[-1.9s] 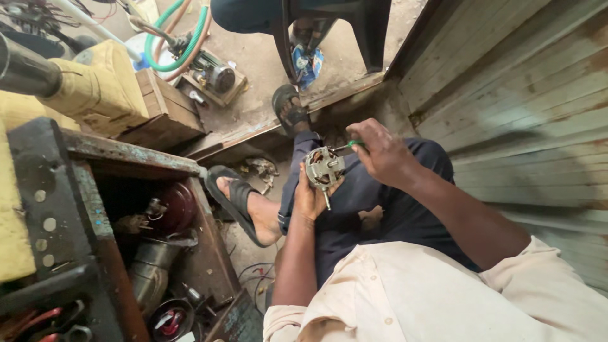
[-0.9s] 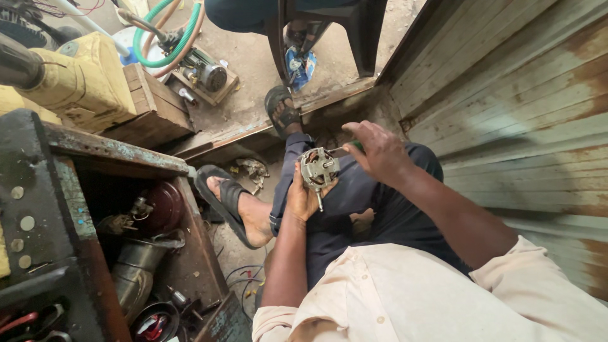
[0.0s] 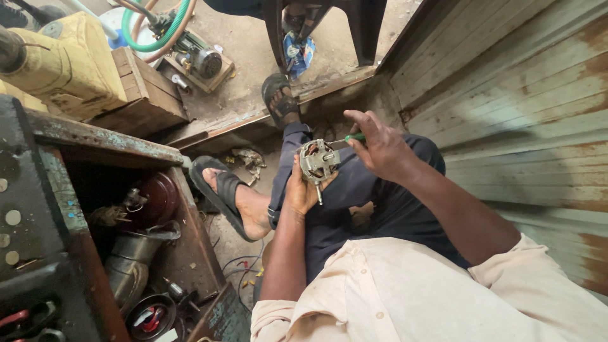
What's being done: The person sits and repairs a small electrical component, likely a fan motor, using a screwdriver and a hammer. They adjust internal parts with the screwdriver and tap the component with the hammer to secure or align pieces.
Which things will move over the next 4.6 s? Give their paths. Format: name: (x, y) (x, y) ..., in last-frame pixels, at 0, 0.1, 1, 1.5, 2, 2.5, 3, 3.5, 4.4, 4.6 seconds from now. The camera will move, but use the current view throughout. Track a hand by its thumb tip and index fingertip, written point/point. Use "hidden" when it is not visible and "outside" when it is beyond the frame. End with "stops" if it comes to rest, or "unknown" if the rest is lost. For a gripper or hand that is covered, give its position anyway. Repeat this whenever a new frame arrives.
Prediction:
small metal fan motor: (318, 161) (319, 161) (319, 159) (318, 160) (319, 162) (324, 154) (327, 149) (323, 151) (329, 151) (331, 148)
green-handled screwdriver: (349, 139) (348, 139) (348, 137) (409, 48) (349, 147) (436, 263) (412, 328) (417, 337) (406, 318) (407, 311)
left hand: (293, 157)/(314, 147) (294, 157)/(316, 147) (295, 157)/(316, 147) (292, 144)/(315, 133) (293, 159)/(315, 149) (297, 150)/(320, 139) (301, 149)/(326, 138) (298, 149)/(324, 138) (303, 150)/(326, 137) (304, 149)/(327, 137)
right hand: (348, 141)/(348, 111) (345, 138)/(350, 110) (352, 139)/(347, 114) (419, 64)/(426, 40) (357, 155)/(357, 134) (493, 340)/(493, 325) outside outside/(521, 336) (506, 305)/(497, 293) (494, 298)/(485, 284)

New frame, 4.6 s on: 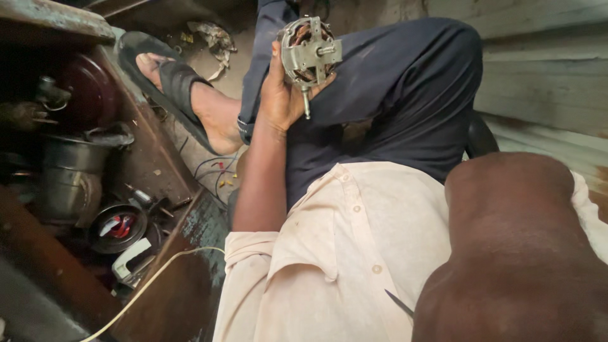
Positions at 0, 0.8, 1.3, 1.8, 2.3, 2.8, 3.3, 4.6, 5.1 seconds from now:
small metal fan motor: (310, 52) (314, 51) (315, 47) (314, 48) (313, 47) (312, 48) (311, 48) (312, 56) (306, 66)
green-handled screwdriver: (410, 314) (434, 41) (454, 31) (345, 89) (323, 80) (321, 80) (320, 77) (323, 77) (315, 83)
right hand: (548, 321)/(541, 303) (412, 32)/(418, 17) (440, 41)/(459, 7) (349, 94)/(360, 73) (329, 84)/(330, 62) (327, 85)/(330, 63) (325, 79)/(328, 57) (320, 90)/(325, 46) (318, 97)/(318, 55)

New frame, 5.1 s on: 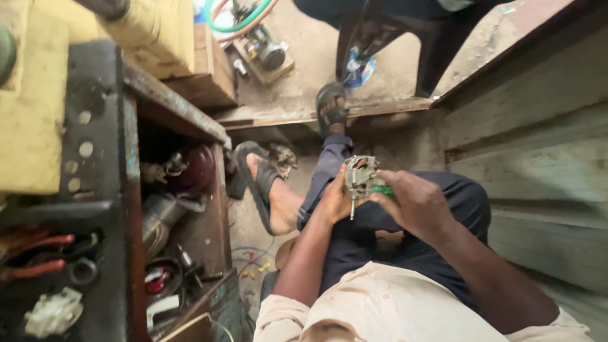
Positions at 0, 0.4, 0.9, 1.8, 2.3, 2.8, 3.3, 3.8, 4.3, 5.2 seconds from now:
small metal fan motor: (361, 178) (349, 176) stops
left hand: (341, 165)/(366, 164) (330, 165)/(352, 163) stops
right hand: (374, 199)/(380, 172) (364, 193)/(371, 170) (362, 194)/(370, 172) (363, 195)/(369, 165) (364, 199)/(363, 169) (358, 198)/(366, 166) (356, 197)/(365, 180) (360, 195)/(369, 172) (361, 194)/(369, 176) (361, 193)/(368, 166)

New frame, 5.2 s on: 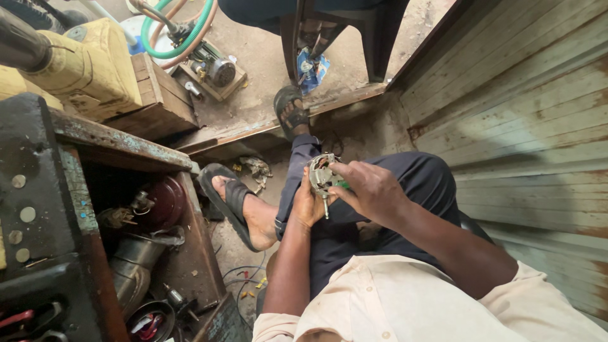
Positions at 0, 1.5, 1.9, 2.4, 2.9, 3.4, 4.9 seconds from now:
right hand: (332, 192)/(332, 165) (339, 194)/(332, 170) (340, 195)/(337, 167) (335, 192)/(337, 167) (330, 189)/(333, 165) (331, 190)/(329, 169) (339, 199)/(331, 179)

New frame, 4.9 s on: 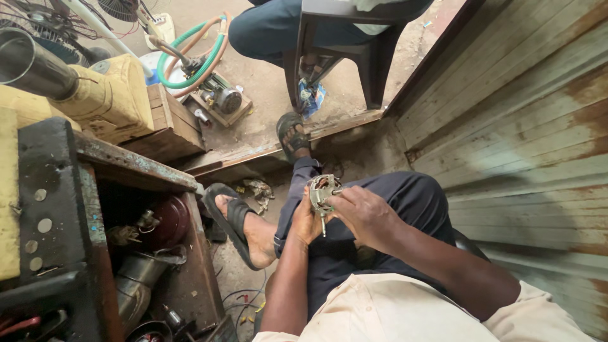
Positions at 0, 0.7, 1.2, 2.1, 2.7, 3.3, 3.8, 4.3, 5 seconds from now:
small metal fan motor: (325, 194) (324, 194) (324, 194) (331, 197) (333, 205) (327, 191) (311, 203) (315, 205) (310, 198)
green-handled screwdriver: (334, 205) (334, 209) (336, 209) (425, 174) (481, 225) (464, 201) (466, 192) (348, 166) (341, 171)
left hand: (304, 189)/(324, 184) (302, 188)/(323, 182) (303, 190)/(323, 184) (308, 192)/(328, 184) (309, 198)/(332, 191) (305, 186)/(326, 178) (281, 199)/(306, 187) (291, 197)/(311, 189) (287, 192)/(307, 184)
right hand: (338, 219)/(329, 199) (340, 219)/(343, 212) (342, 222)/(338, 201) (431, 199)/(424, 189) (479, 248)/(475, 233) (465, 223)/(458, 207) (468, 202)/(469, 186) (354, 179)/(351, 164) (348, 179)/(350, 161)

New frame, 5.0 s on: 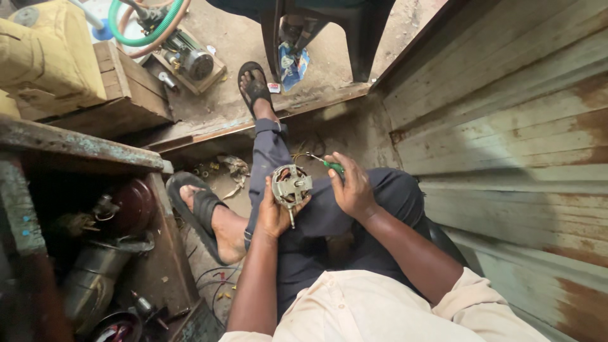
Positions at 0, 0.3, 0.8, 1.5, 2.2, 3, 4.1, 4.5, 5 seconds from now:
green-handled screwdriver: (326, 163) (333, 162) (341, 174) (339, 177) (337, 176) stops
left hand: (265, 179)/(288, 171) (266, 177)/(289, 168) (278, 175)/(298, 168) (276, 178)/(298, 172) (278, 181)/(294, 175) stops
right hand: (333, 171)/(336, 153) (342, 172)/(347, 152) (354, 182)/(359, 164) (353, 185)/(356, 168) (342, 177)/(347, 169) (338, 182)/(344, 158) (340, 180)/(346, 153) (336, 183)/(344, 158) (334, 181)/(339, 161)

